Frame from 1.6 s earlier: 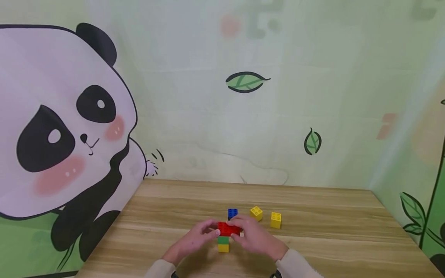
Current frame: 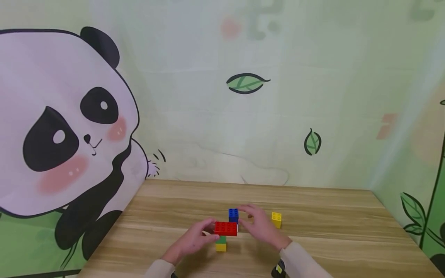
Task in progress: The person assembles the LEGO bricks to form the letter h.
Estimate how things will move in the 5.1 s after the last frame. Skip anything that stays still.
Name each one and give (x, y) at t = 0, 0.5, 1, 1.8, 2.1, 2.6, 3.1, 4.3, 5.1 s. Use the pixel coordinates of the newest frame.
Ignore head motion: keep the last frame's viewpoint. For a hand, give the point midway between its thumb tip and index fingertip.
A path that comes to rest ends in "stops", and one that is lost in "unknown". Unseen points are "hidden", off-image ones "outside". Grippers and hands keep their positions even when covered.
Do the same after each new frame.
green and yellow brick stack: (221, 243) (221, 244) (220, 243) (221, 244) (222, 243) (221, 244) (222, 244) (227, 243) (231, 243)
long red brick: (226, 229) (226, 229) (225, 228) (226, 228) (227, 228) (226, 228) (227, 228) (232, 227) (235, 227)
blue and white brick stack: (234, 216) (234, 216) (234, 216) (241, 223) (244, 225) (247, 229) (249, 236) (247, 239) (246, 239)
left hand: (219, 222) (219, 222) (219, 222) (220, 223) (221, 223) (225, 220) (226, 222) (232, 220) (235, 218)
right hand: (233, 208) (233, 206) (231, 208) (238, 212) (240, 214) (243, 219) (244, 224) (241, 227) (241, 227)

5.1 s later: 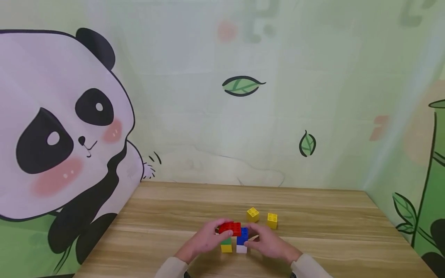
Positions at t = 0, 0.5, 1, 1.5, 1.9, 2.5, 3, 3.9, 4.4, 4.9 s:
left hand: (231, 219) (233, 219) (235, 220) (236, 221) (236, 221) (236, 222) (235, 223) (230, 223) (225, 226) (225, 225)
right hand: (237, 228) (237, 227) (237, 228) (237, 229) (237, 229) (238, 230) (238, 230) (238, 231) (245, 224) (259, 210)

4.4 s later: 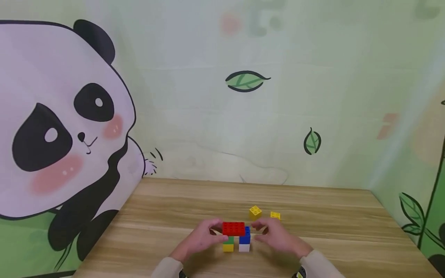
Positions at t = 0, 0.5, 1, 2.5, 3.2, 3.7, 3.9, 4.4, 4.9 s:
square yellow brick: (275, 216) (275, 216) (275, 219) (268, 215) (260, 207) (246, 215) (242, 216) (237, 218) (232, 220)
right hand: (247, 223) (262, 208) (264, 209) (259, 207) (252, 201) (240, 207) (235, 209) (231, 210) (228, 212)

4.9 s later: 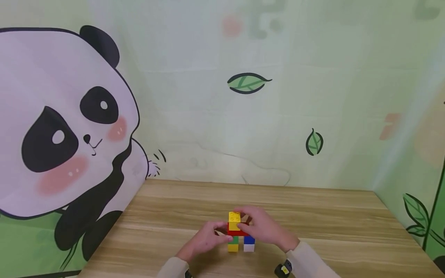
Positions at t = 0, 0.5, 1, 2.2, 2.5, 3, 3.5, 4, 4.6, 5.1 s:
right hand: (230, 213) (229, 213) (229, 213) (229, 213) (229, 214) (229, 214) (229, 215) (229, 215) (229, 215) (242, 204)

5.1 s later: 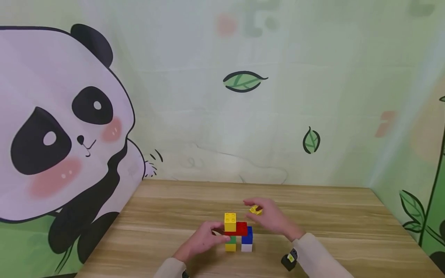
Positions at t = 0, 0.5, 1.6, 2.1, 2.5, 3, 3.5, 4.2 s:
square yellow brick: (255, 211) (255, 211) (256, 215) (257, 219) (258, 220) (260, 215) (259, 207) (252, 202)
right hand: (239, 204) (248, 204) (248, 208) (249, 211) (251, 210) (252, 206) (251, 198) (246, 195)

